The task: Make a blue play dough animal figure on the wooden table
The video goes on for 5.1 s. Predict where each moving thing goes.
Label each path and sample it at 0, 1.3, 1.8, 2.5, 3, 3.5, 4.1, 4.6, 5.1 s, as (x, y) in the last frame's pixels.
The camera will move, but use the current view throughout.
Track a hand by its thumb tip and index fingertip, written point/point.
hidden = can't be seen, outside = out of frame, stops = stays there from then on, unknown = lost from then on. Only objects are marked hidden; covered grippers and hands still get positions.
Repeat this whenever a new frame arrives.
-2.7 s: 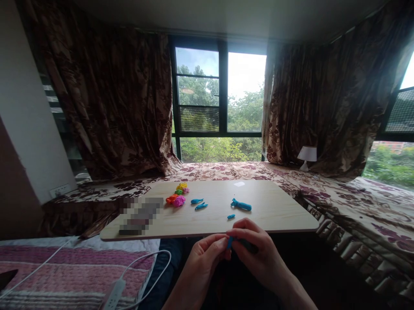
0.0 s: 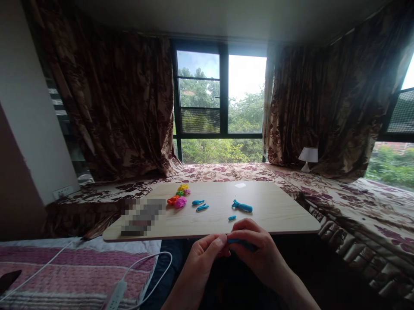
small blue play dough piece: (231, 241) (233, 241) (231, 240) (231, 240) (231, 242) (214, 219) (211, 220) stops
small blue play dough piece: (232, 218) (232, 218) (232, 218) (232, 218) (232, 218) (232, 218) (230, 216) (221, 220) (220, 226)
left hand: (226, 236)/(234, 245) (229, 238)/(235, 236) (228, 241)/(230, 239) (228, 240)/(229, 238) (227, 238)/(230, 238) (215, 219)/(216, 218) (208, 222)/(212, 216) (219, 223)/(222, 219) (220, 223)/(223, 228)
right hand: (233, 246)/(226, 240) (233, 247)/(227, 239) (238, 245)/(233, 232) (238, 244)/(234, 238) (236, 247)/(229, 237) (246, 218)/(239, 211) (233, 217)/(230, 216) (223, 224)/(221, 219) (224, 226)/(220, 225)

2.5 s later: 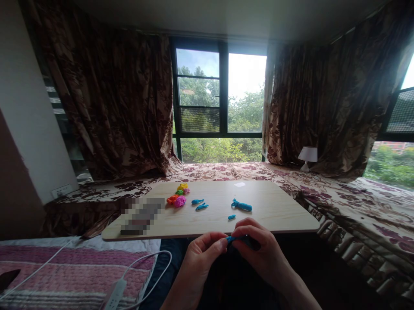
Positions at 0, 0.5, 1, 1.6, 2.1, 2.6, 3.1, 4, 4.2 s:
small blue play dough piece: (230, 239) (230, 241) (213, 218) (211, 219) stops
small blue play dough piece: (232, 217) (232, 217) (232, 217) (230, 215) (220, 219) (219, 225) (207, 229) (170, 235) (170, 234)
left hand: (227, 239)/(228, 237) (226, 237)/(229, 237) (214, 218)/(215, 217) (207, 221)/(211, 215) (218, 222)/(221, 218) (219, 222)/(222, 227) (207, 224)/(210, 229) (174, 233)/(180, 233) (174, 234)/(179, 232)
right hand: (237, 243)/(233, 238) (235, 246)/(228, 236) (246, 217)/(239, 210) (233, 216)/(229, 215) (222, 223)/(220, 218) (223, 225)/(220, 224) (212, 224)/(209, 228) (197, 211)/(196, 206) unknown

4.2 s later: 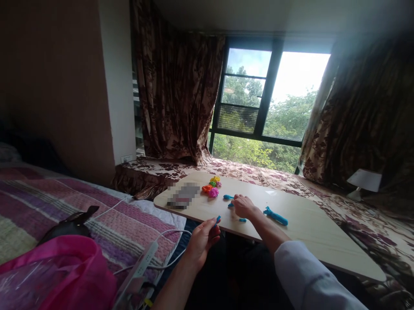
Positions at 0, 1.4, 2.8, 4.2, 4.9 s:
small blue play dough piece: (218, 220) (270, 242) (275, 248) (277, 249) (278, 246)
left hand: (217, 220)/(219, 220) (264, 240)/(260, 236) (269, 242)/(273, 254) (271, 243)/(273, 260) (268, 245)/(269, 248)

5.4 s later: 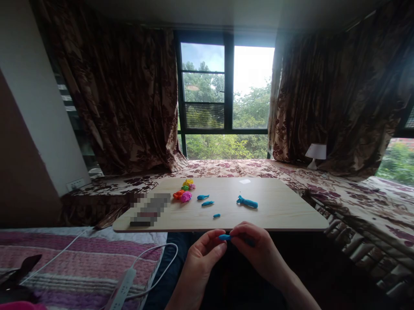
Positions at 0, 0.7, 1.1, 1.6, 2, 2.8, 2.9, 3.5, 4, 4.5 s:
small blue play dough piece: (217, 215) (219, 225) (221, 232) (224, 234) (224, 236) (230, 210) (226, 208) stops
small blue play dough piece: (224, 237) (206, 233) (212, 237) (214, 237) (214, 237) (213, 236) (213, 239) (212, 238) (216, 236) (217, 236)
left hand: (227, 243)/(225, 233) (209, 237)/(206, 230) (215, 238)/(213, 232) (218, 239)/(217, 234) (217, 237)/(222, 238) (218, 238)/(218, 232) (219, 239)/(218, 231) (216, 237)/(219, 232) (214, 233)/(220, 237) (215, 233)/(222, 241)
right hand: (234, 241)/(231, 240) (216, 216)/(212, 217) (226, 233)/(221, 225) (225, 240)/(222, 235) (225, 244)/(220, 235) (230, 212)/(228, 209) (227, 208)/(225, 204) (223, 236)/(220, 239) (224, 237)/(220, 238) (223, 239)/(220, 235)

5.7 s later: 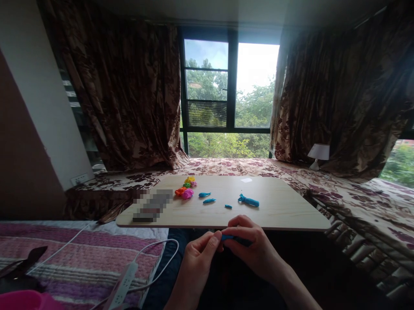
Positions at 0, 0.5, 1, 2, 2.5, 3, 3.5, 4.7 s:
small blue play dough piece: (228, 207) (228, 207) (228, 207) (228, 207) (228, 207) (228, 207) (228, 207) (235, 221)
small blue play dough piece: (225, 238) (226, 238) (227, 238) (227, 239) (228, 240) (230, 239) (230, 236) (214, 211)
left hand: (221, 233)/(223, 250) (223, 234)/(226, 250) (223, 235)/(230, 236) (223, 237)/(228, 240) (223, 237)/(229, 241) (225, 235)/(232, 237) (224, 234)/(227, 231) (217, 223)/(222, 218)
right hand: (227, 243)/(220, 234) (226, 245)/(219, 236) (226, 246)/(220, 234) (231, 244)/(225, 238) (230, 244)/(223, 239) (229, 246)/(224, 237) (237, 238)/(231, 230) (238, 224)/(235, 219)

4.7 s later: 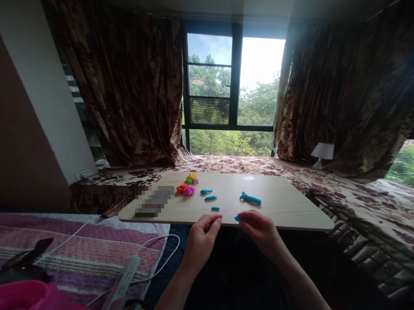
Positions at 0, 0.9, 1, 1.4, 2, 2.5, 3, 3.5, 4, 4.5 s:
small blue play dough piece: (238, 219) (237, 237) (237, 236) (236, 237) (235, 235) (243, 212) hidden hidden hidden (245, 212)
left hand: (220, 220)/(224, 215) (232, 236)/(238, 234) (232, 235)/(239, 235) (231, 234)/(239, 243) (235, 235)/(238, 227) (226, 232)/(229, 231) (227, 233)/(231, 231) (227, 233)/(231, 230) (227, 234)/(230, 231) (223, 231)/(227, 231)
right hand: (241, 222)/(238, 216) (239, 242)/(230, 232) (238, 243)/(230, 230) (238, 243)/(230, 238) (240, 236)/(232, 230) (245, 215)/(240, 210) (239, 228)/(239, 210) (237, 235)/(238, 208) (238, 234)/(238, 208) (247, 234)/(244, 203)

